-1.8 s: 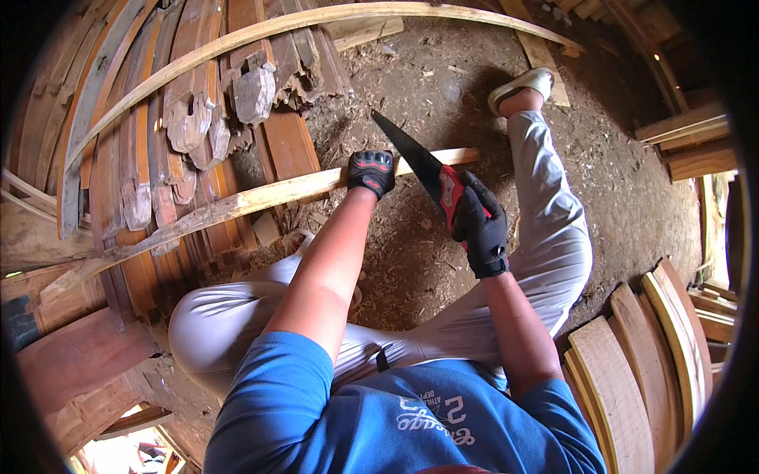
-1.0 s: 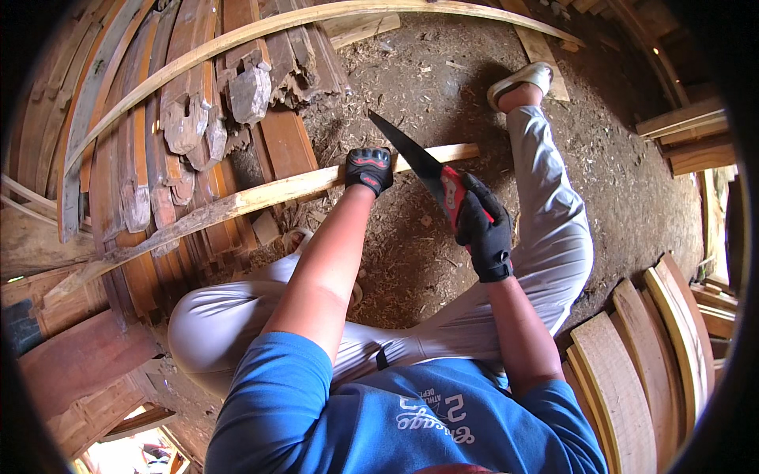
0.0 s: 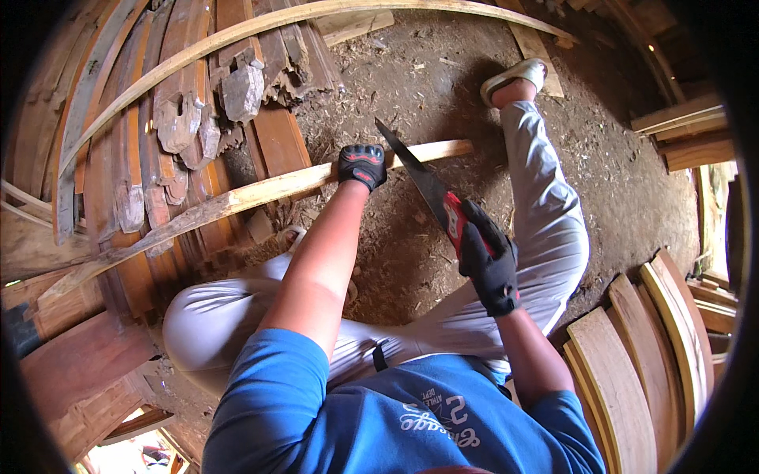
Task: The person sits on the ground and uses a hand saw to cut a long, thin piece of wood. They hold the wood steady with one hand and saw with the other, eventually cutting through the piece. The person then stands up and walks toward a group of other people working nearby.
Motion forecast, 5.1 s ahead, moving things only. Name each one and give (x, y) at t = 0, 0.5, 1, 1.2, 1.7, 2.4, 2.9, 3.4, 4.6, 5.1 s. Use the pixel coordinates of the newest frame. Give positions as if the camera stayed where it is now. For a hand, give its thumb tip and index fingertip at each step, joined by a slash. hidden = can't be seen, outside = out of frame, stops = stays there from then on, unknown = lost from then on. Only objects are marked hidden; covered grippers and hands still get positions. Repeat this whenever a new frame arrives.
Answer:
hand saw with red and black handle: (434, 192) (408, 151) (412, 151) (411, 165) (404, 149) (444, 200) (431, 178) (419, 160) (429, 182) (406, 143)
right hand: (469, 229)/(465, 214) (435, 178)/(433, 165) (442, 175)/(443, 158) (446, 191)/(441, 175) (426, 173)/(424, 162) (485, 222)/(476, 207) (465, 189)/(457, 181) (440, 178)/(438, 165) (462, 211)/(458, 193) (429, 169)/(428, 154)

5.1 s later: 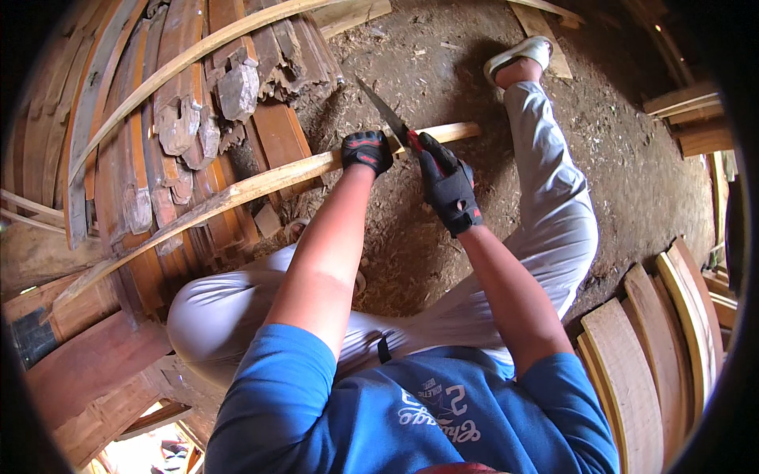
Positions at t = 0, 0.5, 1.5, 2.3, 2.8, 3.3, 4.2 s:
hand saw with red and black handle: (401, 130) (403, 131) (405, 134) (428, 168) (399, 128) (417, 150) (427, 169)
right hand: (426, 156)/(425, 141) (430, 151)/(427, 137) (431, 144)/(429, 134) (468, 194)/(465, 176) (432, 149)/(428, 136) (447, 178)/(445, 158) (459, 208)/(455, 186)

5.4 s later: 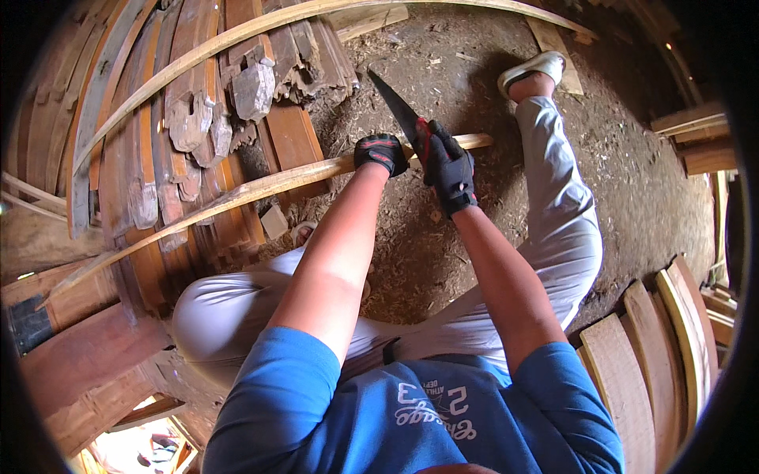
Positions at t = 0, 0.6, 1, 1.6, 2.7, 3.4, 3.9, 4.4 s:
hand saw with red and black handle: (410, 126) (420, 142) (435, 177) (427, 158) (471, 221) (481, 227) (430, 169) (425, 151)
long thin pale wood strip: (262, 186) (260, 189) (263, 190) (266, 188) (291, 182) (293, 182) (268, 189) (271, 187)
right hand: (434, 140)/(433, 130) (446, 166)/(450, 146) (471, 217)/(468, 196) (460, 179)/(456, 163) (502, 263)/(497, 236) (508, 271)/(498, 242) (462, 199)/(457, 182) (451, 180)/(450, 164)

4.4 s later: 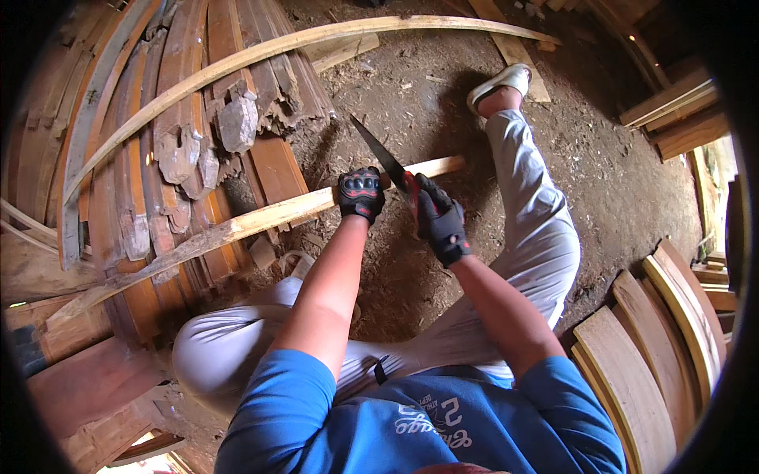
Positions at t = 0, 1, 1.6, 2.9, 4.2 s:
hand saw with red and black handle: (396, 173) (391, 153) (392, 155) (397, 159) (433, 210)
left hand: (374, 184)/(373, 182) (358, 169)/(349, 165) (357, 174)/(353, 171) (367, 173)/(363, 170) (368, 175)/(361, 166)
right hand: (424, 198)/(421, 182) (421, 188)/(417, 169) (426, 183)/(422, 168) (427, 178)/(422, 165) (471, 250)/(466, 229)

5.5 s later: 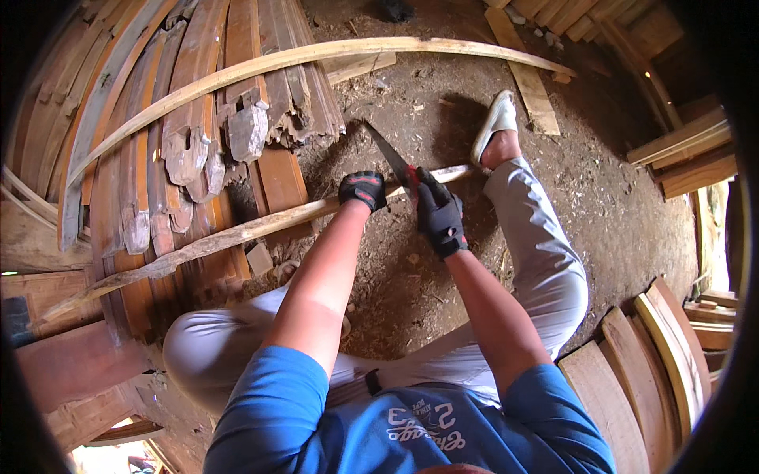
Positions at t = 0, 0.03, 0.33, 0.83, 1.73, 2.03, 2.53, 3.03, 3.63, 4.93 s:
hand saw with red and black handle: (402, 171) (402, 171) (445, 241) (408, 191) (436, 242) (402, 179) (446, 255) (411, 196) (400, 174) (425, 234)
left hand: (378, 195)/(372, 186) (379, 195)/(371, 184) (372, 193)/(370, 188) (372, 190)/(370, 185) (372, 198)/(364, 188) (374, 197)/(366, 186) (374, 199)/(363, 187) (374, 198)/(365, 185) (375, 196)/(366, 184) (381, 214)/(371, 200)
right hand: (423, 190)/(421, 177) (425, 192)/(423, 179) (487, 281)/(485, 257) (436, 214)/(435, 197) (471, 279)/(464, 260) (421, 199)/(418, 184) (472, 292)/(469, 269) (432, 222)/(430, 204) (413, 196)/(413, 177) (457, 269)/(452, 251)

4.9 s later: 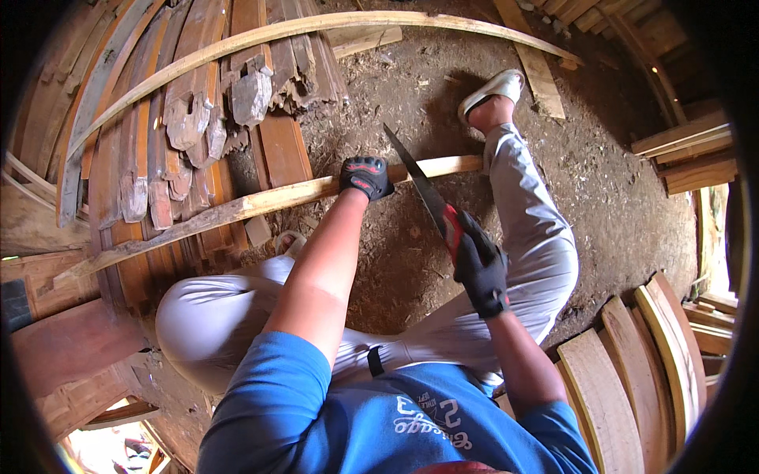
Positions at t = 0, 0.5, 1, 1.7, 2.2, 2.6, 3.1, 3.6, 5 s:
hand saw with red and black handle: (434, 203) (414, 164) (445, 212) (383, 165) (375, 154) (378, 157) (398, 202) (385, 142) (391, 162)
long thin pale wood strip: (255, 204) (261, 207) (259, 207) (234, 207) (232, 195) (230, 197) (238, 195) (248, 192) (248, 191)
left hand: (389, 184)/(379, 170) (386, 177)/(377, 166) (387, 181)/(376, 167) (364, 182)/(355, 168) (352, 167)/(347, 158) (348, 168)/(343, 160) (356, 163)/(351, 157) (366, 160)/(363, 154) (362, 157)/(360, 153)
right hand: (465, 240)/(460, 222) (437, 193)/(436, 175) (483, 251)/(476, 229) (406, 194)/(401, 174) (407, 177)/(401, 157) (408, 185)/(406, 165) (434, 247)/(433, 224) (412, 163)/(411, 147) (417, 187)/(421, 168)

